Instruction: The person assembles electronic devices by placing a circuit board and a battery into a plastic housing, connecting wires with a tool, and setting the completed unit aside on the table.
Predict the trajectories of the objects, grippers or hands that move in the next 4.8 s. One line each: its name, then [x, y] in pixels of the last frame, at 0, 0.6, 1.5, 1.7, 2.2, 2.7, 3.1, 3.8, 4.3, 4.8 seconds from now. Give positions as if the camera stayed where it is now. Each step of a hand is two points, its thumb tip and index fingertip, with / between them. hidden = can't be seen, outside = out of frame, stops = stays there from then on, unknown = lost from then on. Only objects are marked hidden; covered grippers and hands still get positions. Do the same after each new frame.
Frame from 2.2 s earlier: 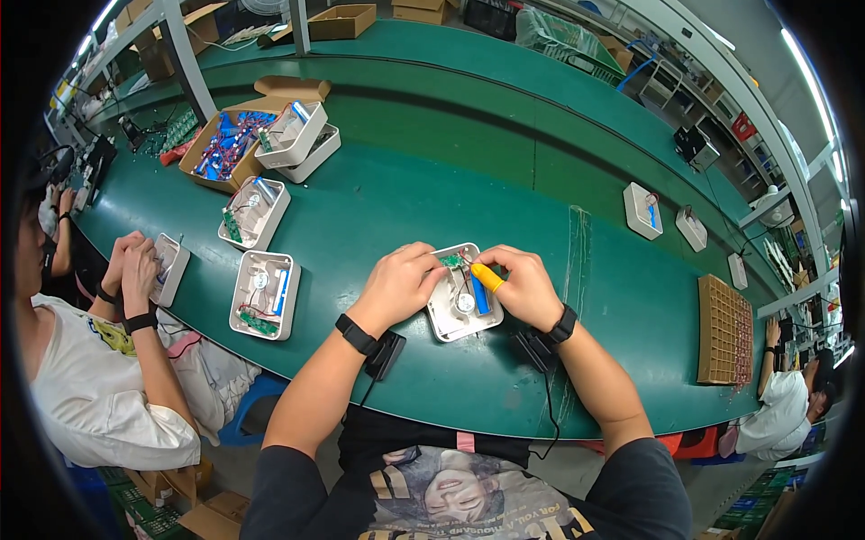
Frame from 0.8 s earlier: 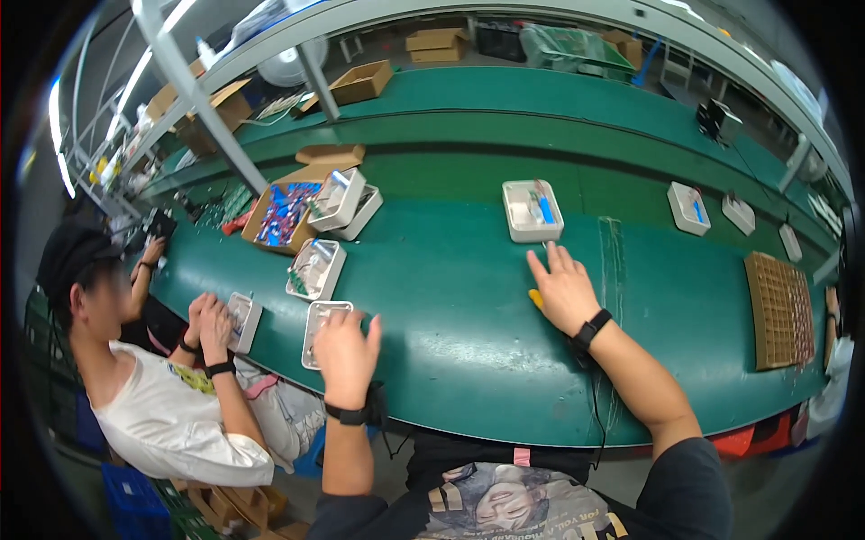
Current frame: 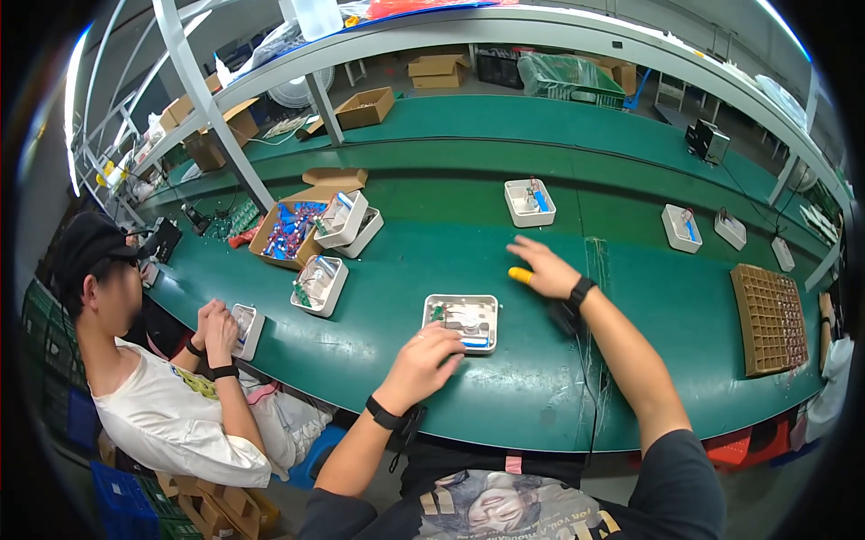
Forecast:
white plastic housing with electronics: [461, 324] [471, 323] [489, 334] [491, 332] [487, 326] [487, 332] [492, 344] [487, 328] [489, 345] [493, 354]
blue cylindrical battery: [472, 342] [452, 343] [458, 336] [458, 331] [455, 324] stops
small green circuit board: [437, 315] [461, 303] [477, 307] [481, 305] [492, 292] [481, 296] [477, 315] [500, 278] [477, 314] [479, 324]
left hand: [462, 363]/[461, 342] [455, 318]/[456, 295] [469, 328]/[476, 299] [468, 328]/[475, 300] [460, 319]/[465, 295] [462, 320]/[468, 295] [471, 332]/[481, 308] [461, 322]/[466, 298] [470, 328]/[475, 301] [474, 338]/[479, 321]
right hand: [515, 270]/[514, 241] [507, 333]/[500, 315] [509, 323]/[503, 315] [512, 324]/[508, 316] [513, 317]/[513, 308] [509, 310]/[503, 301] [509, 327]/[501, 318] [523, 302]/[519, 291] [509, 319]/[502, 311] [514, 333]/[504, 325]

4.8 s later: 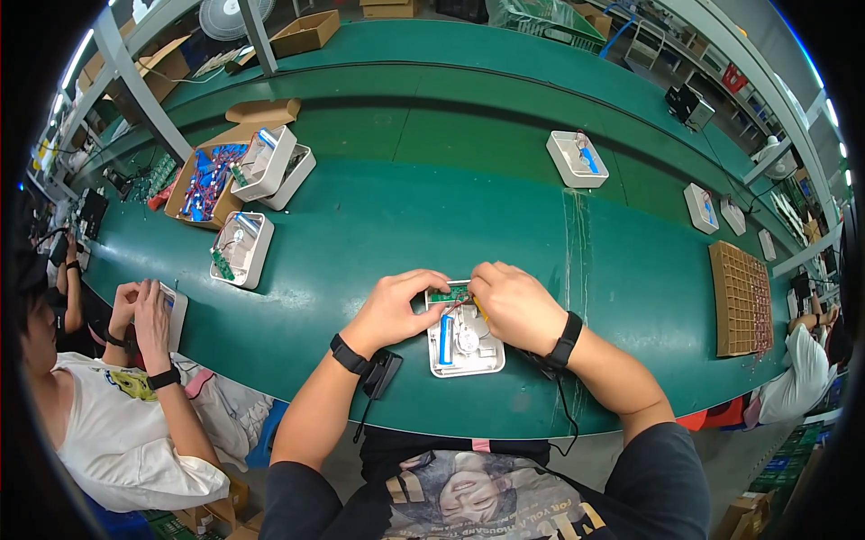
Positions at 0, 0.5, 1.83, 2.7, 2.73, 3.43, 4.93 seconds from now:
white plastic housing with electronics: [465, 329] [465, 329] [461, 322] [438, 278] [438, 278] [455, 285] [456, 301]
blue cylindrical battery: [446, 339] [446, 339] [446, 339] [446, 339] [446, 339] [478, 239] [481, 255]
small green circuit board: [449, 294] [455, 293] [455, 295] [429, 263] [429, 263] [434, 274] [441, 278]
left hand: [440, 308]/[446, 288] [440, 307]/[447, 299] [441, 307]/[440, 299] [423, 282]/[419, 278] [424, 282]/[419, 279] [439, 289]/[426, 292] [438, 296]/[428, 295]
right hand: [489, 302]/[477, 292] [485, 298]/[479, 292] [488, 306]/[485, 297] [468, 324]/[463, 306] [465, 325]/[461, 306] [484, 263]/[486, 246] [496, 265]/[484, 245]

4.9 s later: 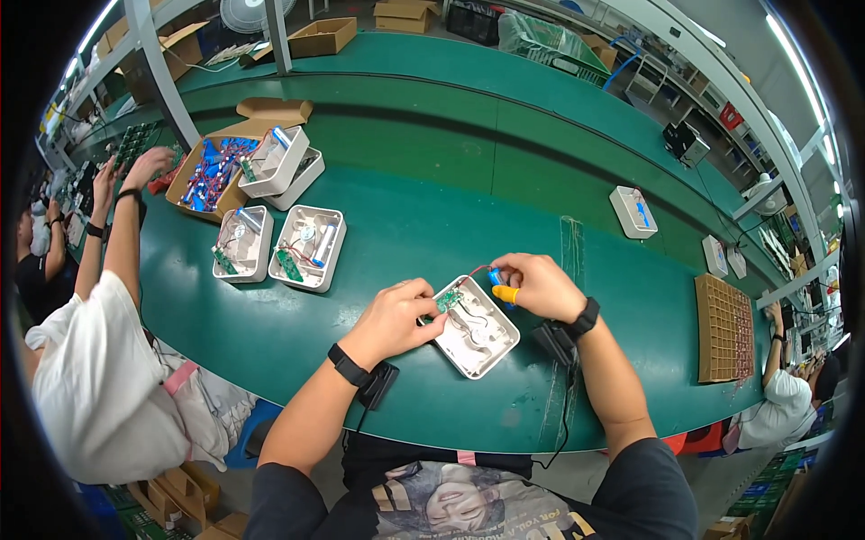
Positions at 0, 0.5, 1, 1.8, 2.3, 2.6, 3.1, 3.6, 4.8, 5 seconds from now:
white plastic housing with electronics: [472, 327] [467, 330] [480, 328] [502, 325] [458, 351] [489, 296] [551, 171] stops
white plastic housing with electronics: [307, 248] [307, 248] [307, 248] [307, 248] [307, 248] [305, 247] [410, 254] [440, 277] [440, 289] [442, 292]
blue cylindrical battery: [499, 283] [486, 312] [484, 314] [497, 318] [480, 332] [512, 294] [565, 175] stops
small green circuit board: [446, 301] [448, 300] [446, 300] [444, 299] [440, 302] [489, 244] hidden hidden hidden hidden
small green circuit board: [288, 265] [288, 265] [288, 265] [288, 265] [288, 265] [288, 265] [381, 260] [416, 267] [421, 268] [427, 272]
blue cylindrical battery: [324, 246] [324, 246] [324, 246] [324, 246] [324, 246] [350, 256] [394, 275] [438, 292] hidden hidden
right hand: [500, 292]/[490, 271] [490, 310]/[478, 288] [486, 303]/[476, 293] [480, 308]/[469, 279] [496, 354]/[497, 342] [504, 318]/[510, 316] [473, 270]/[469, 250] [453, 313]/[447, 289] [477, 258]/[471, 246] [473, 266]/[468, 255]

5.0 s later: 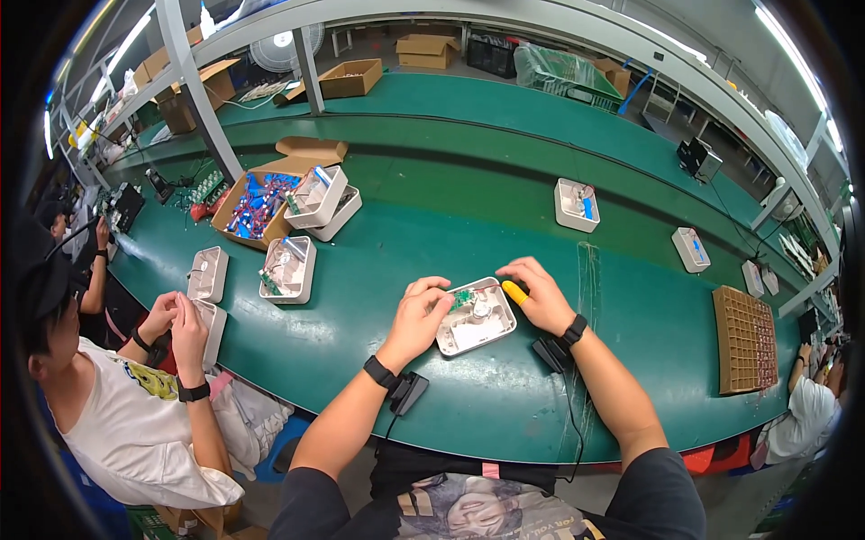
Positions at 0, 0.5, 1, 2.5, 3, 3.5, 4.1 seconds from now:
white plastic housing with electronics: [474, 316] [480, 338] [484, 334] [487, 354] [486, 354] [485, 353] [478, 329]
small green circuit board: [461, 297] [477, 287] [473, 291] [479, 323] [477, 322] [476, 322] [461, 304]
left hand: [450, 301]/[450, 301] [460, 308]/[449, 287] [462, 330]/[456, 292] [470, 335]/[465, 328] [471, 334]/[464, 327] [473, 334]/[468, 331] [456, 316]/[446, 316]
right hand: [503, 292]/[498, 283] [495, 306]/[491, 295] [500, 297]/[496, 286] [498, 325]/[489, 321] [499, 327]/[492, 322] [500, 329]/[492, 324] [487, 330]/[489, 317]

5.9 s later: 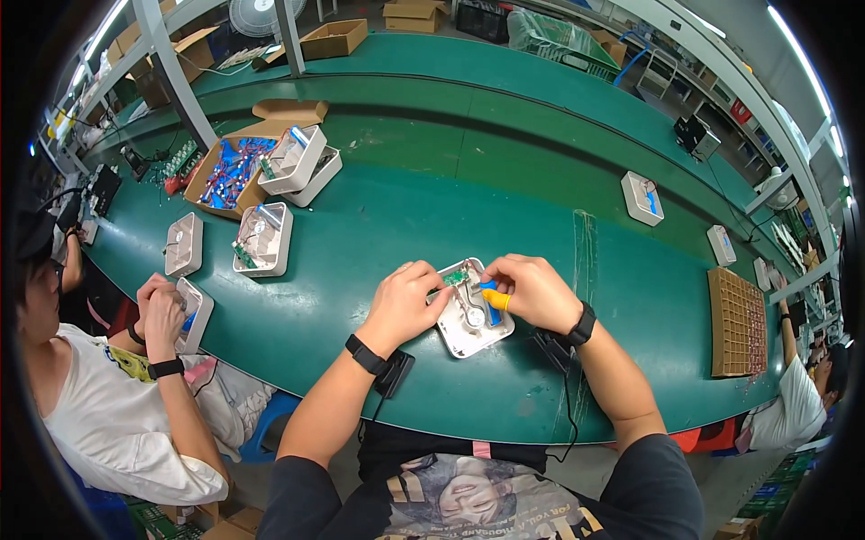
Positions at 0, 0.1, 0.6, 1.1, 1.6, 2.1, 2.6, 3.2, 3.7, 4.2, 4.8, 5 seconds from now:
white plastic housing with electronics: hidden hidden [453, 314] [487, 240] [494, 159] stops
white plastic housing with electronics: [262, 239] [262, 239] [262, 239] [262, 239] [358, 239] [456, 263] [453, 269] [455, 278] [450, 281] [460, 288] [465, 304] [464, 307]
small green circuit board: hidden hidden [445, 278] [454, 220] [464, 158] stops
small green circuit board: [243, 254] [243, 254] [243, 254] [243, 254] [339, 262] [432, 243] [423, 251] [427, 258] [437, 264] [449, 270] stops
blue cylindrical battery: [491, 302] [490, 308] [471, 304] [501, 240] [492, 148] stops
blue cylindrical battery: [269, 217] [269, 217] [269, 217] [269, 217] [370, 218] [485, 272] [477, 274] [460, 298] [466, 301] [477, 284] [491, 261] [492, 260]
right hand: [488, 297]/[486, 282] [485, 296]/[480, 281] [499, 340]/[493, 324] [470, 297]/[476, 268] [468, 297]/[469, 255] [478, 205]/[469, 186] [489, 265]/[482, 244] [490, 269]/[488, 245] [468, 305]/[473, 286] [502, 245]/[498, 258] [488, 281]/[479, 270] [489, 287]/[478, 273]

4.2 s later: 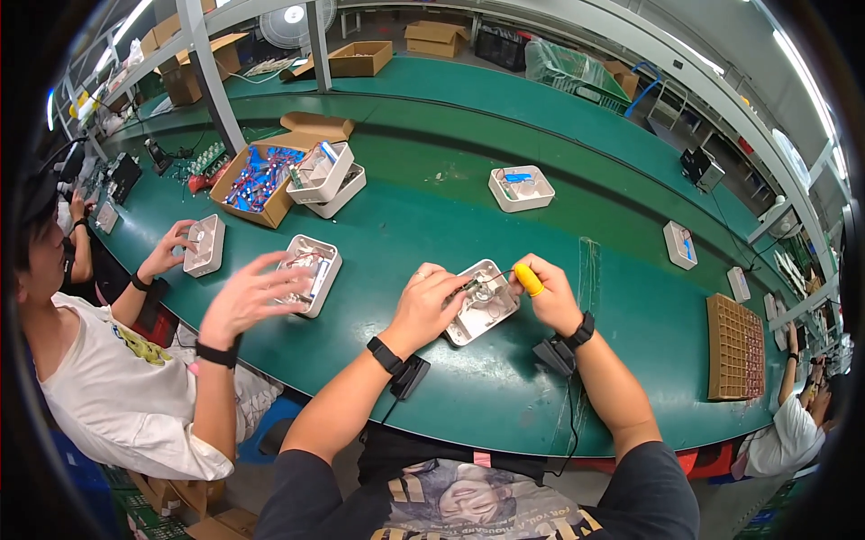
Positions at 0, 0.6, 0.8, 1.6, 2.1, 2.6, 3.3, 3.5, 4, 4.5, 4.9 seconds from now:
white plastic housing with electronics: [477, 302] [481, 318] [479, 322] [481, 318] [494, 332] [494, 342] [490, 343] [487, 328] stops
small green circuit board: [469, 285] [472, 287] [473, 289] [500, 258] [473, 302] [485, 309] [485, 310] [477, 298] stops
blue cylindrical battery: [496, 297] [511, 276] [512, 274] [534, 275] [548, 276] [545, 277] [545, 277] [545, 277] [545, 277] [545, 277] [519, 290]
left hand: [462, 292]/[465, 276] [455, 290]/[460, 278] [458, 294]/[462, 284] [460, 322]/[445, 280] [468, 319]/[465, 283] [469, 324]/[468, 316] [468, 321]/[465, 316] [460, 313]/[457, 309] stops
right hand: [517, 266]/[513, 278] [503, 299]/[495, 288] [503, 304]/[494, 291] [506, 282]/[505, 272] [494, 306]/[489, 295] [494, 315]/[490, 308] [501, 320]/[488, 313] [521, 291]/[510, 280] [507, 318]/[494, 308] [507, 321]/[488, 313] [512, 298]/[506, 284]

